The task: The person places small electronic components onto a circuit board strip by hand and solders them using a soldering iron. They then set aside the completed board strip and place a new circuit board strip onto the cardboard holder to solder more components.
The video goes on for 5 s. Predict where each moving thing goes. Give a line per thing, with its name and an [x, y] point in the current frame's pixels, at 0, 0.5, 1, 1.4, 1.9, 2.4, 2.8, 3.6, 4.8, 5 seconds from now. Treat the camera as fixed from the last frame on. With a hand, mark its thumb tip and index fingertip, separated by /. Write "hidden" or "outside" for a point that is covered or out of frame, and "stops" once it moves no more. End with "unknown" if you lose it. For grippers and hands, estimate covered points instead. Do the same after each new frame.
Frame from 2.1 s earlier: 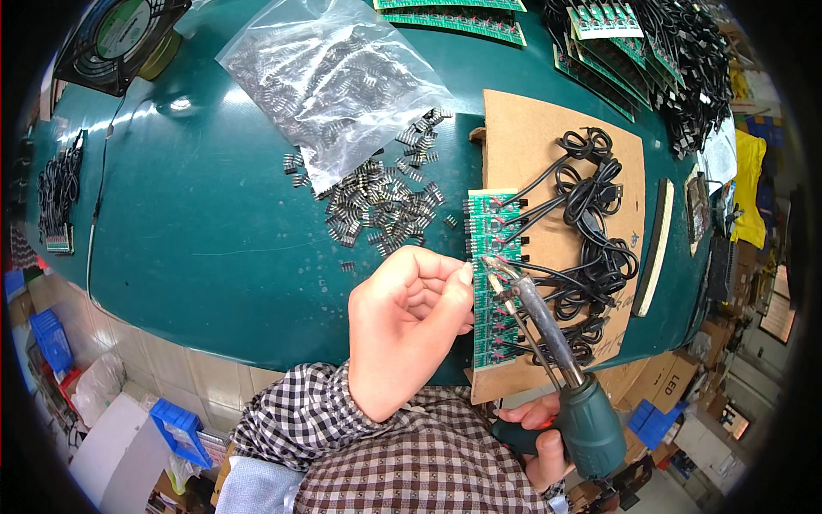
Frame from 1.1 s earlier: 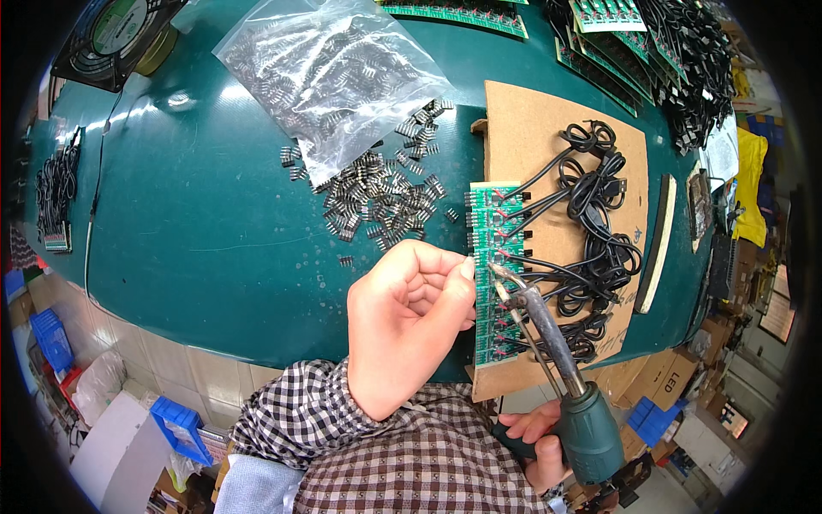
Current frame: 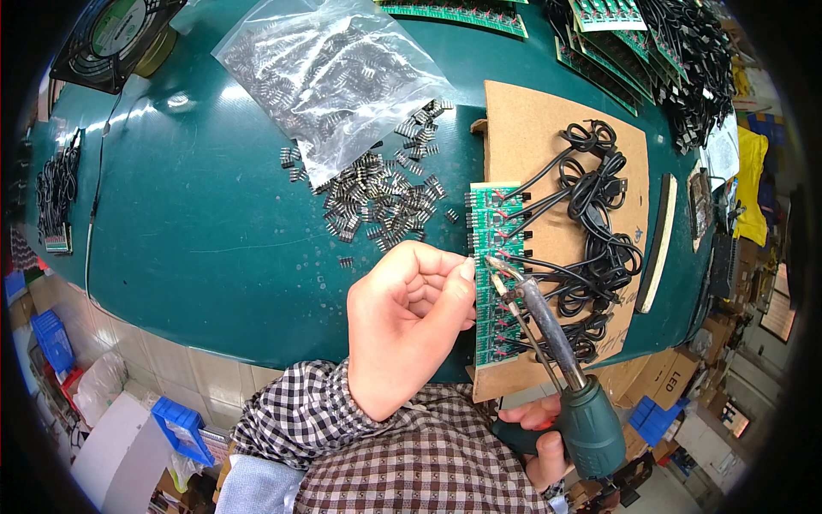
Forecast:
green soldering gun: [581, 391] [576, 388] [584, 393] [586, 396] [582, 396] [597, 396] [623, 380] [631, 366] [628, 368] [615, 368]
small black pin connector: [345, 262] [345, 262] [345, 262] [345, 262] [345, 262] [345, 262] [345, 262] [376, 276] [534, 389] [528, 385]
left hand: [466, 270]/[463, 271] [467, 270]/[464, 271] [467, 270]/[464, 270] [467, 269]/[465, 270] [466, 270]/[464, 271] [447, 287]/[447, 274] [353, 273]/[343, 263] [364, 289]/[356, 278] [514, 404]/[523, 376] [505, 403]/[512, 382]
right hand: [554, 432]/[541, 412] [553, 433]/[541, 409] [561, 436]/[551, 406] [559, 435]/[548, 411] [549, 437]/[544, 410] [568, 443]/[563, 404] [601, 429]/[585, 387] [604, 419]/[589, 371] [526, 398]/[556, 378] [524, 393]/[551, 382]

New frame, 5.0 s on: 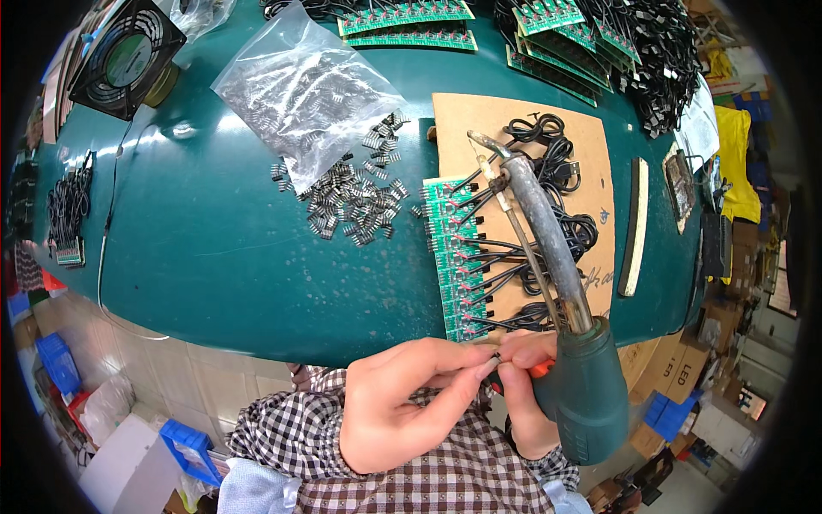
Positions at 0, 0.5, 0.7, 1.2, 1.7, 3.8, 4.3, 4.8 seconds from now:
green soldering gun: [583, 335] [581, 324] [577, 322] [572, 330] [579, 377] [558, 374] [552, 380] [558, 386]
small black pin connector: [496, 356] [493, 356] [487, 359] [482, 352] [436, 263] stops
left hand: [474, 373]/[478, 353] [472, 369]/[475, 352] [464, 373]/[466, 360] [463, 363]/[462, 349] [432, 272]/[430, 270] stops
right hand: [495, 366]/[518, 352] [496, 361]/[520, 349] [487, 361]/[511, 352] [485, 364]/[502, 347] [555, 422]/[543, 381] [537, 418]/[525, 399] [530, 424]/[526, 396] [535, 431]/[531, 401]

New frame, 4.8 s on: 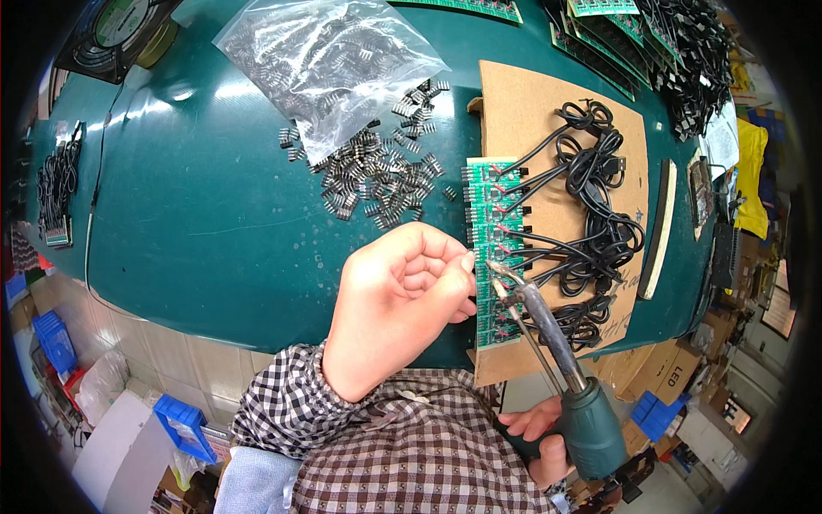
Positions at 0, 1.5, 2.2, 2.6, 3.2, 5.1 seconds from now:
green soldering gun: [579, 392] [617, 326] [613, 348] [600, 383] [583, 391] [582, 399]
small black pin connector: hidden [524, 370] [510, 372] [468, 273] [471, 273] hidden
left hand: [465, 262]/[463, 259] [500, 359]/[480, 335] [482, 377]/[480, 363] [464, 281]/[460, 279] [466, 280]/[462, 279] unknown
right hand: [555, 440]/[549, 404] [512, 388]/[552, 352] [530, 403]/[558, 363] [582, 435]/[564, 388] [562, 438]/[551, 402] [557, 444]/[549, 404]

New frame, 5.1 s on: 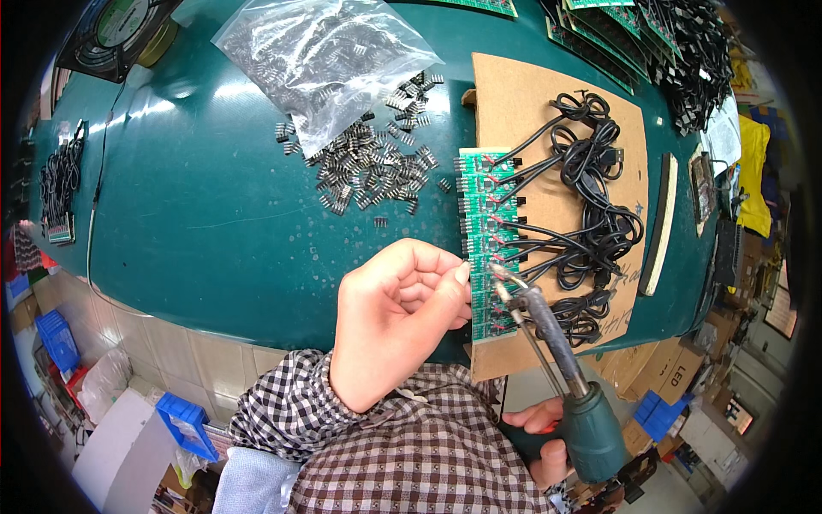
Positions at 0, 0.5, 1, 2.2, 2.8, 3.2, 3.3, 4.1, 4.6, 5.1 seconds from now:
green soldering gun: [582, 396] [572, 391] [570, 397] [620, 372] [616, 346] [589, 362] [563, 362] [586, 408] [572, 400] [573, 401]
small black pin connector: [381, 222] [381, 222] [381, 222] [374, 224] [514, 384] [501, 379] [488, 377] [462, 280] stops
right hand: [556, 442]/[549, 401] [550, 439]/[539, 406] [546, 441]/[543, 404] [594, 430]/[574, 379] [528, 398]/[557, 370] [521, 393]/[545, 370] [502, 387]/[527, 361] [564, 443]/[561, 402] [545, 441]/[535, 414] [549, 442]/[539, 415]

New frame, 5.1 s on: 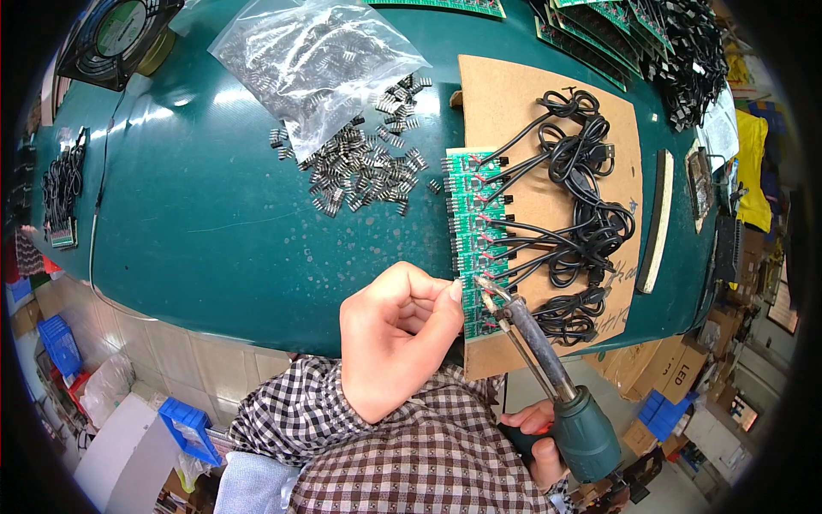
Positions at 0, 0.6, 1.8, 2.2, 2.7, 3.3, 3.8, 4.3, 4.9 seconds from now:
green soldering gun: [570, 401] [564, 396] [575, 398] [570, 393] [567, 394] [565, 400] [589, 395] [620, 370] [616, 348]
small black pin connector: [402, 207] [402, 207] [402, 207] [402, 207] [402, 207] [402, 207] [402, 207] [399, 204] [528, 383]
right hand: [546, 442]/[536, 415] [539, 437]/[531, 415] [550, 441]/[535, 414] [550, 439]/[533, 415] [545, 437]/[530, 420] [542, 440]/[528, 424] [563, 440]/[547, 416] [599, 419]/[585, 382] [524, 386]/[559, 372]

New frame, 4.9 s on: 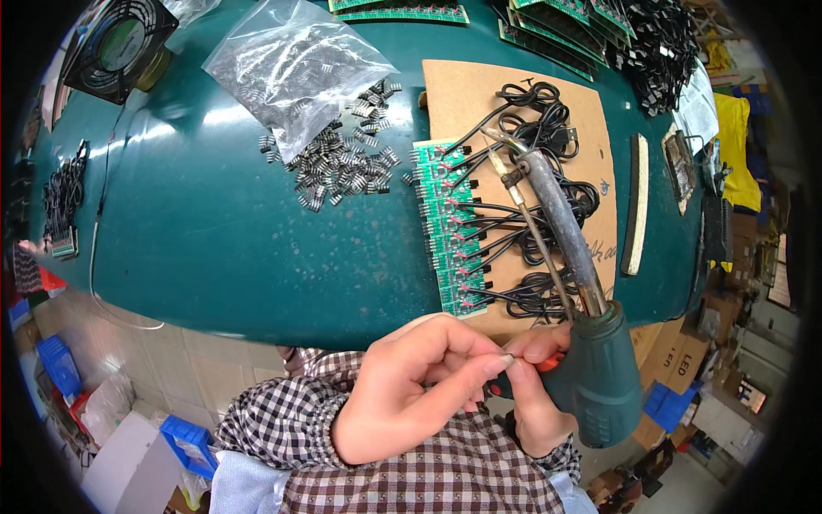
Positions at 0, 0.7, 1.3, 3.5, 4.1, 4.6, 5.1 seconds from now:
green soldering gun: [596, 319] [596, 378] [568, 387] [557, 385] [554, 391] [567, 395] [613, 358]
small black pin connector: [509, 357] [436, 289] [439, 280] hidden hidden [440, 279] [439, 284]
left hand: [485, 369]/[487, 360] [428, 297]/[428, 293] [431, 284]/[432, 285] unknown
right hand: [507, 364]/[541, 346] [564, 425]/[558, 374] [551, 430]/[532, 400] [540, 427]/[527, 403] [533, 434]/[524, 407] [543, 435]/[532, 410] [594, 407]/[574, 370]

